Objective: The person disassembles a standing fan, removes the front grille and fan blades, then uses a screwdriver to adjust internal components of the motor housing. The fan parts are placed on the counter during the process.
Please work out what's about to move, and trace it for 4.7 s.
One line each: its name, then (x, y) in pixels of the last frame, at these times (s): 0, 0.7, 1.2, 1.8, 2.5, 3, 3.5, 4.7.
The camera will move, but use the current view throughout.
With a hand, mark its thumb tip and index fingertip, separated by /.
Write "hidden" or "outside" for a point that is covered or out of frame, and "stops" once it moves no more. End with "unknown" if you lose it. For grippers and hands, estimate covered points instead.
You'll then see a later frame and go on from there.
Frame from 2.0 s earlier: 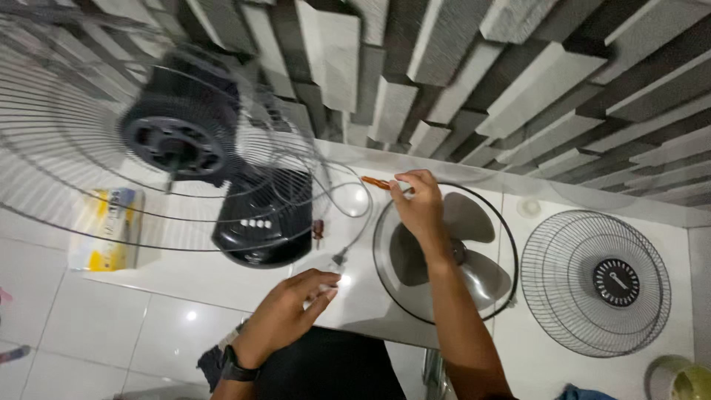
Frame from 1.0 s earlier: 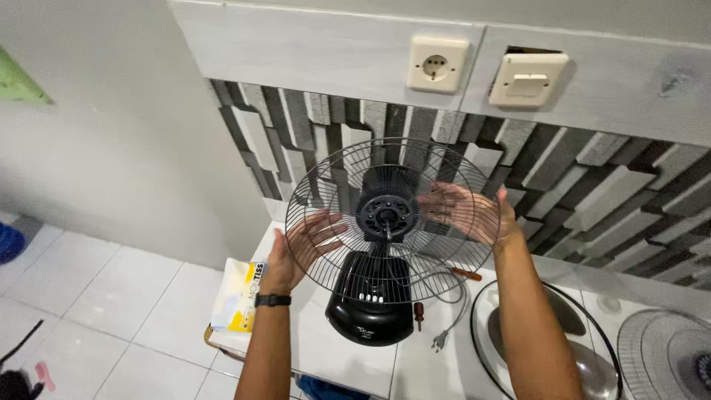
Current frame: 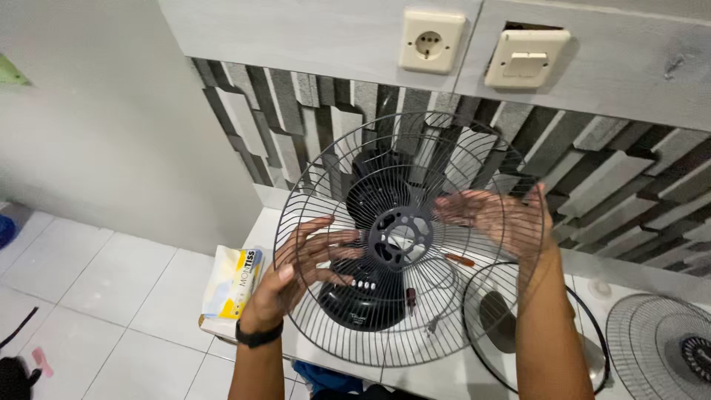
black wire rear fan grille: (402, 238) (507, 264) outside outside outside outside outside (608, 334)
left hand: (288, 263)/(331, 218) (460, 319)/(450, 255) (622, 370)/(676, 322) (626, 353)/(635, 314) (654, 358)/(617, 319) (655, 352)/(613, 315) (658, 353)/(626, 318) (567, 303)/(561, 287)
right hand: (542, 186)/(462, 198) (624, 252)/(569, 245) outside outside outside outside outside (646, 311)/(648, 296)

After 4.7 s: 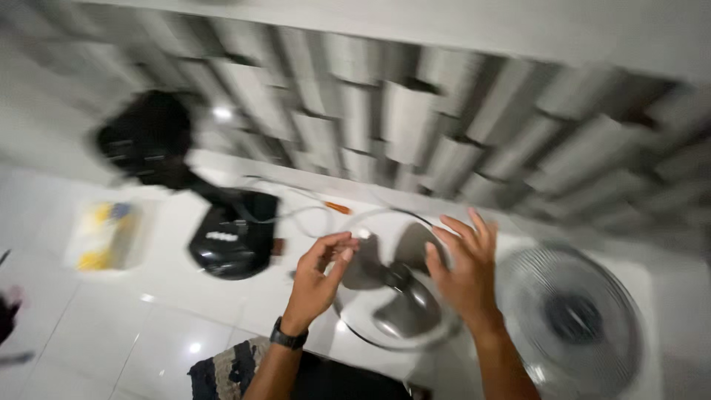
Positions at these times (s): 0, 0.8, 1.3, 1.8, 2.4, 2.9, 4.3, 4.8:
black fan body with motor and base: (183, 178) (183, 178) (159, 194) (153, 198) (158, 192) (150, 193) (140, 201) (105, 198)
left hand: (348, 253)/(348, 235) (68, 229)/(73, 199) (22, 189)/(72, 163) (14, 197)/(61, 164) (32, 194)/(73, 167) (48, 221)/(55, 175) (121, 223)/(107, 205) (64, 220)/(73, 189)
right hand: (428, 248)/(434, 231) (161, 188)/(176, 157) (114, 157)/(126, 130) (116, 169)/(122, 138) (110, 153)/(117, 119) (101, 144)/(105, 116) (115, 162)/(130, 139) (29, 139)/(62, 121)

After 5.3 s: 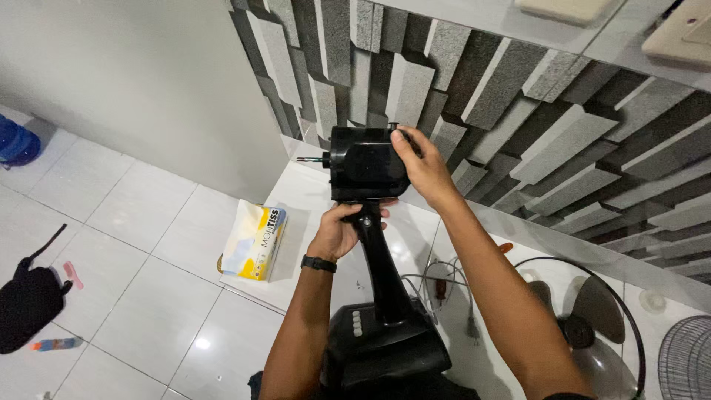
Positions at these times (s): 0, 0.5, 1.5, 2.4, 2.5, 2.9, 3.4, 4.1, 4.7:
black fan body with motor and base: (369, 200) (366, 202) (361, 196) (394, 195) (400, 197) (402, 196) (402, 200) (388, 208) (375, 215)
left hand: (357, 204)/(375, 189) (359, 217)/(377, 197) (370, 207)/(372, 183) (399, 216)/(403, 197) (405, 213)/(407, 196) (406, 215)/(409, 198) (408, 219)/(411, 203) (408, 229)/(403, 210) (360, 238)/(365, 184)
right hand: (396, 134)/(395, 130) (388, 135)/(388, 128) (386, 126)/(381, 115) (438, 211)/(448, 172) (434, 207)/(448, 170) (427, 204)/(443, 183) (427, 208)/(446, 194) (442, 216)/(441, 198) (411, 229)/(430, 146)

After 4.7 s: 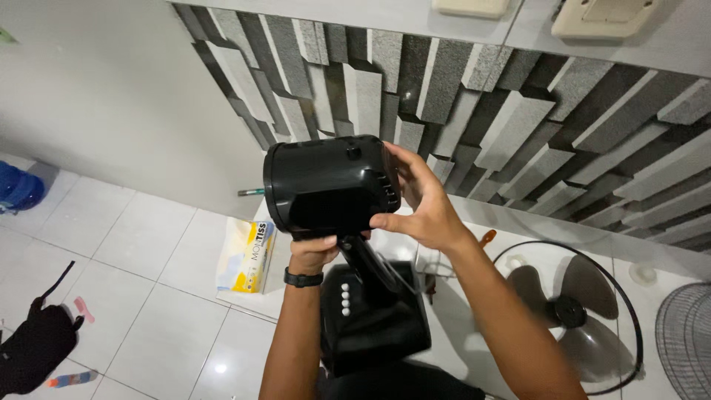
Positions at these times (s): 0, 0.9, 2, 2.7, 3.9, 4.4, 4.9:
black fan body with motor and base: (342, 217) (347, 204) (340, 199) (351, 199) (348, 184) (337, 184) (345, 193)
left hand: (334, 241)/(334, 188) (312, 201)/(354, 189) (296, 199)/(351, 178) (330, 197)/(346, 186) (358, 201)/(314, 184) (352, 199)/(313, 194) (360, 216)/(319, 207)
right hand: (371, 226)/(383, 145) (364, 193)/(376, 141) (364, 200)/(367, 151) (384, 177)/(396, 126) (403, 154)/(396, 133) (368, 206)/(374, 160) (363, 222)/(369, 182)

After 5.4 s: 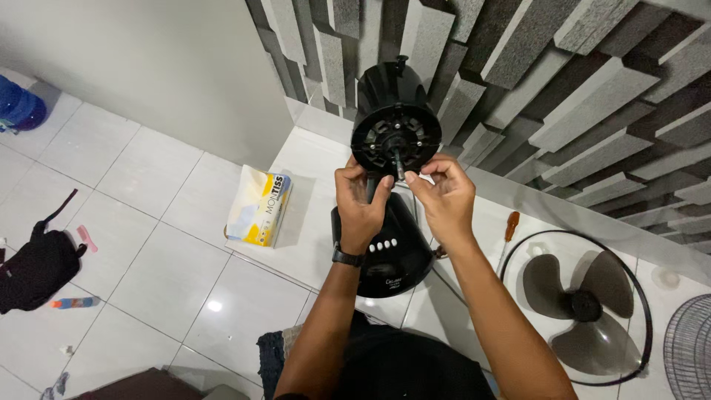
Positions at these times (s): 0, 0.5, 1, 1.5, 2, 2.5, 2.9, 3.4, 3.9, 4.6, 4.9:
black fan body with motor and base: (394, 144) (391, 145) (386, 139) (367, 139) (369, 140) (372, 142) (373, 138) (374, 142) (373, 137) (377, 141) (373, 153)
left hand: (388, 179)/(367, 169) (391, 177)/(368, 173) (384, 173)/(365, 163) (372, 164)/(344, 140) (363, 166)/(344, 153) (391, 170)/(332, 128) (396, 168)/(325, 124) (401, 168)/(326, 129) (400, 161)/(326, 121) (396, 176)/(326, 127) (401, 186)/(326, 145)
right hand: (410, 177)/(422, 173) (405, 179)/(418, 172) (398, 176)/(412, 170) (382, 175)/(390, 160) (393, 170)/(393, 166) (412, 158)/(414, 147) (408, 155)/(413, 145) (409, 151)/(414, 148) (408, 152)/(409, 141) (399, 160)/(402, 150) (382, 180)/(408, 157)

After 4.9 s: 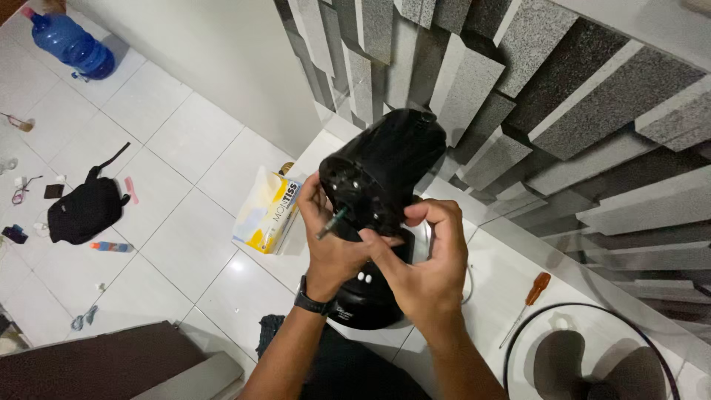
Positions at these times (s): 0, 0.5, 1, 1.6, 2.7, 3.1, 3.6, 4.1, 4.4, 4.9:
black fan body with motor and base: (375, 189) (381, 204) (380, 209) (374, 229) (382, 226) stops
stubby dark red screwdriver: (448, 289) (448, 289) (448, 289) (448, 289) (448, 289) (448, 289) (448, 289) (474, 293) (497, 307) (448, 316)
left hand: (398, 236)/(323, 169) (404, 254)/(320, 204) (397, 269)/(326, 209) (343, 238)/(344, 212) (330, 218)/(333, 208) (365, 276)/(368, 281) (444, 324)/(439, 313) (474, 299)/(473, 291) (491, 318)/(497, 299) (317, 283)/(316, 252)
right hand: (368, 235)/(407, 214) (365, 236)/(397, 211) (365, 245)/(397, 225) (392, 235)/(397, 224) (427, 227)/(427, 219) (529, 294)/(520, 288) (512, 317)/(511, 310) (481, 305)/(486, 290) (493, 311)/(494, 299) (438, 330)/(467, 311)

